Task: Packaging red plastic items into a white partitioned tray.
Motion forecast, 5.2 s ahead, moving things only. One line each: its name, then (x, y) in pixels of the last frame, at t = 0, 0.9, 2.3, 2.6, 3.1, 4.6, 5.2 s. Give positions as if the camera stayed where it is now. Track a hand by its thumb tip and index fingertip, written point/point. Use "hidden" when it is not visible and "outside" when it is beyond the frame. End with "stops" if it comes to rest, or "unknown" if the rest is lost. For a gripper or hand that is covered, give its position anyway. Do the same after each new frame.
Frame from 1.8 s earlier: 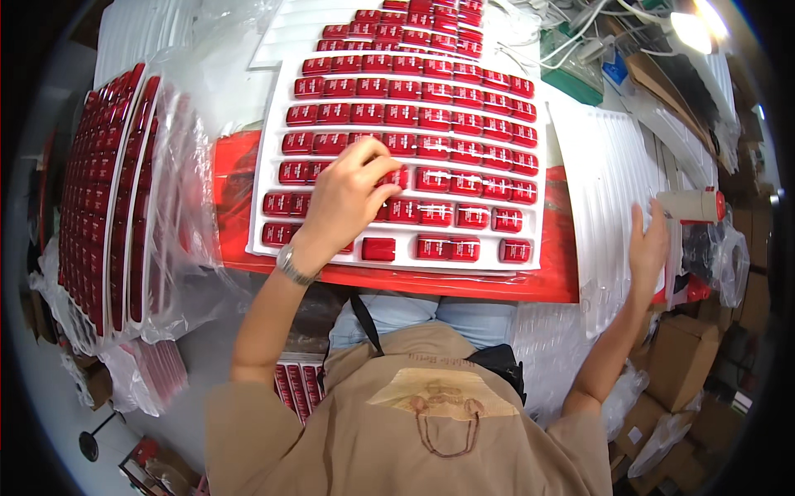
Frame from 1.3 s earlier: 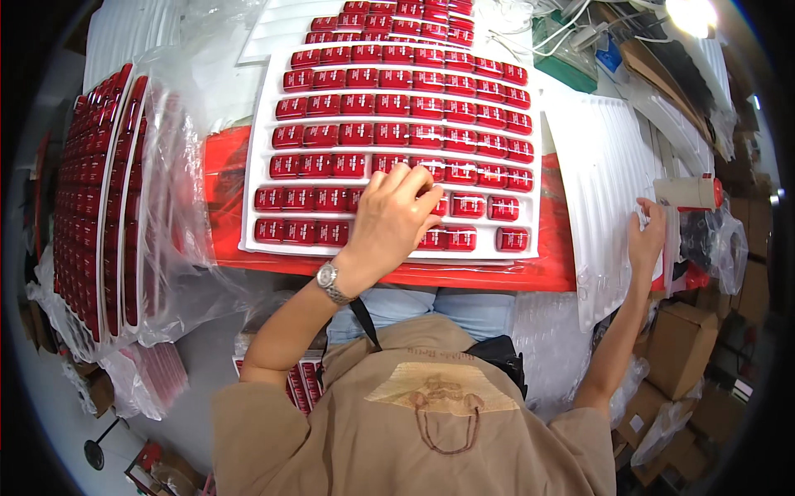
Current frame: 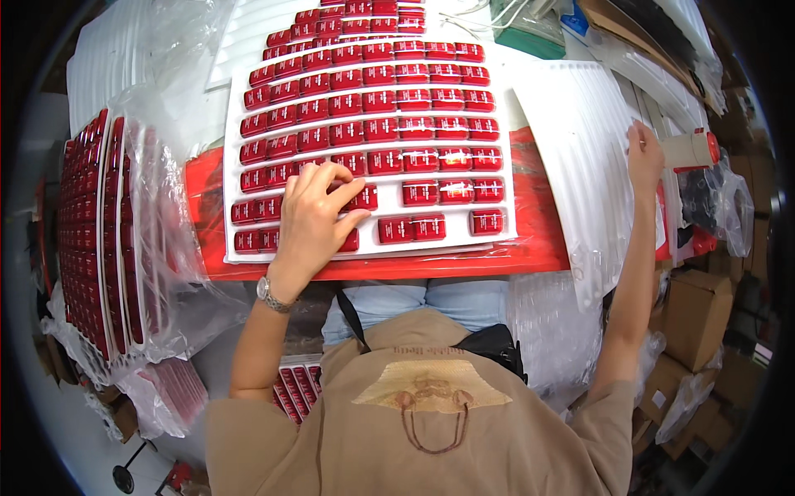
red plastic cap: (359, 197) (388, 193) stops
red plastic cap: (429, 227) (429, 225) hidden (458, 223) stops
red plastic cap: (395, 229) (401, 227) (435, 239) (427, 242) (426, 225) stops
red plastic cap: (347, 239) (347, 239) (347, 239) (347, 239) (338, 235) (395, 227) (395, 227)
red plastic cap: (272, 239) (272, 239) (272, 239) (272, 239) hidden (307, 228) (320, 230)
left hand: (368, 212)/(368, 180) (413, 231)/(412, 203) (449, 258)/(435, 224) (435, 254)/(428, 225) (368, 249)/(362, 215) (312, 218)/(302, 189) (343, 241)/(328, 210)
right hand: (627, 130)/(626, 126) (634, 191)/(640, 177) (474, 218)/(483, 206) (487, 299)/(483, 245) (622, 193)/(626, 188) (675, 176)/(674, 178) (380, 180)/(379, 175)

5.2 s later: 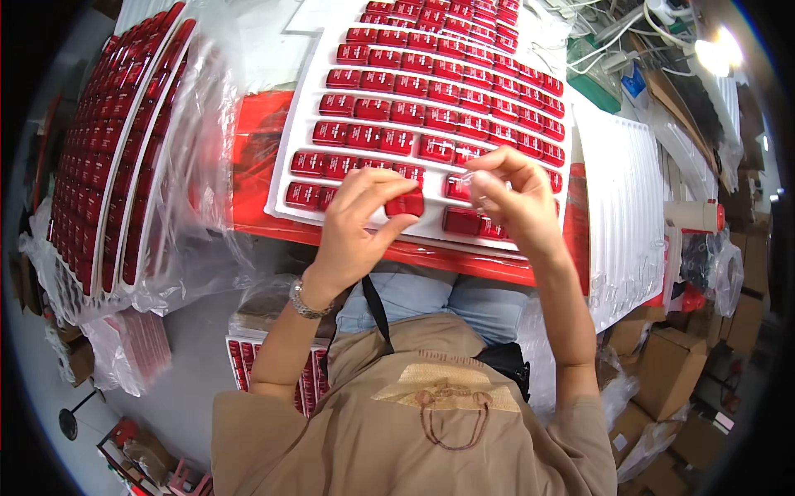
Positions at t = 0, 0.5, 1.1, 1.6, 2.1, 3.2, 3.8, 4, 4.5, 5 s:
red plastic cap: (404, 203) (419, 242) (419, 216) stops
red plastic cap: (407, 175) (407, 175) (417, 184) (420, 192) (429, 181) stops
red plastic cap: (363, 136) (363, 136) (363, 136) (363, 136) hidden hidden hidden (346, 139) (352, 141) (327, 136)
left hand: (415, 221)/(414, 186) (428, 264)/(419, 226) (418, 202)/(418, 168) (413, 206)/(415, 179) (394, 156)/(393, 129) (402, 153)/(405, 128) (392, 157)/(399, 127) (339, 151)/(346, 124) (349, 149)/(352, 127) (328, 148)/(325, 121)
right hand: (473, 172)/(469, 167) (408, 245)/(426, 205) (521, 200)/(512, 163) (573, 209)/(573, 170) (594, 285)/(602, 273) (566, 168)/(548, 147) (496, 190)/(491, 165) (482, 144)/(481, 156) (572, 204)/(594, 171) (578, 215)/(600, 200)

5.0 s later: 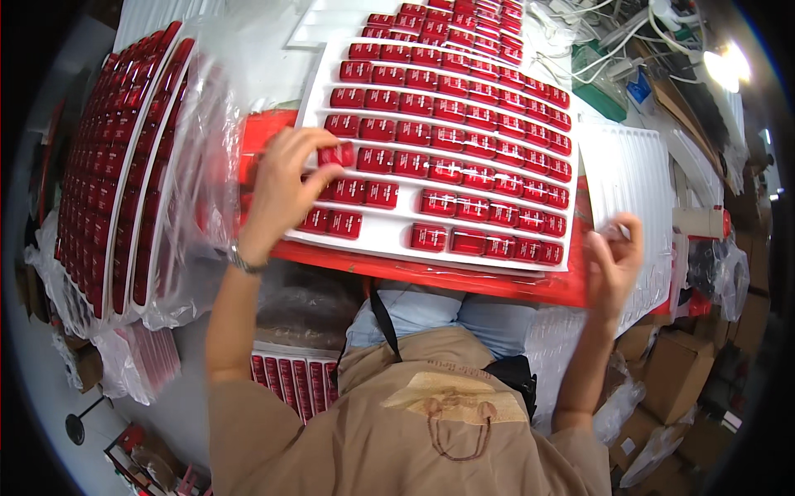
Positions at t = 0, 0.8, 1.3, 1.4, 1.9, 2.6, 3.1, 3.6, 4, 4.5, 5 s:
red plastic cap: (335, 155) (378, 158) stops
red plastic cap: (380, 195) (380, 195) (381, 194) (383, 193) (394, 167) (395, 201) stops
red plastic cap: (347, 191) (347, 191) hidden hidden hidden hidden (349, 188) (385, 203) (344, 185) (367, 191) (367, 191)
clear plastic insert: hidden hidden hidden hidden hidden (384, 127) (384, 127) (384, 127) (384, 127) (371, 184) hidden
left hand: (337, 168)/(333, 140) (346, 163)/(353, 136) (380, 210)/(383, 183) (382, 207)/(386, 180) (401, 184)/(392, 154) (400, 212)/(400, 182) (357, 199)/(357, 171) (405, 220)/(386, 186) (349, 197)/(346, 170) (320, 197)/(319, 170) (325, 197)/(326, 170)
right hand: (588, 234)/(610, 219) (626, 302)/(642, 296) (634, 289)/(639, 285) (643, 288)/(646, 285) (560, 100)/(539, 100) (415, 206)/(410, 176) (476, 164)/(467, 147) (394, 166)/(403, 164) (415, 126)/(425, 96) (393, 157)/(395, 168) (477, 119)/(506, 105)

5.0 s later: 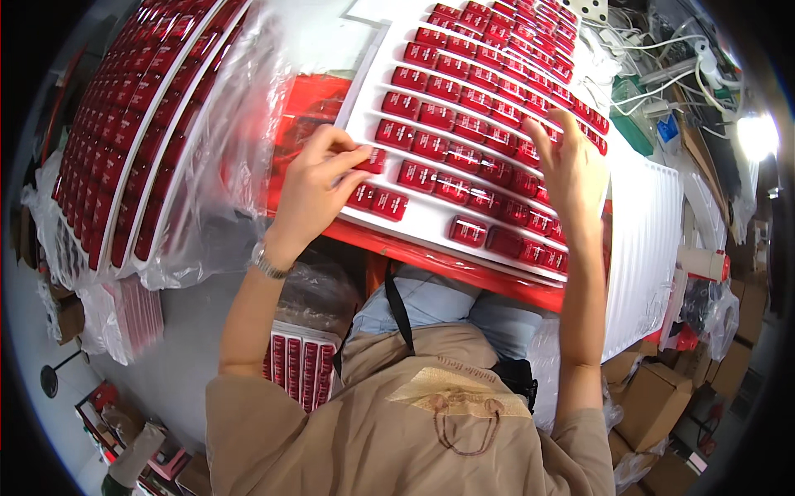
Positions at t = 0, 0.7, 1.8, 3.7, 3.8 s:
red plastic cap: (389, 205) (433, 234) (426, 226) stops
red plastic cap: (359, 196) (359, 196) (437, 299) (440, 319) (437, 319)
clear plastic insert: (547, 139) (445, 235) hidden hidden hidden
left hand: (363, 175)/(372, 148) (438, 256)/(438, 224) (427, 292)/(448, 268) (454, 323)/(459, 289) (448, 325)/(451, 288)
right hand: (526, 127)/(553, 119) (445, 246)/(445, 209) (476, 374)/(471, 340) (469, 299)/(459, 276) (455, 302)/(445, 271)

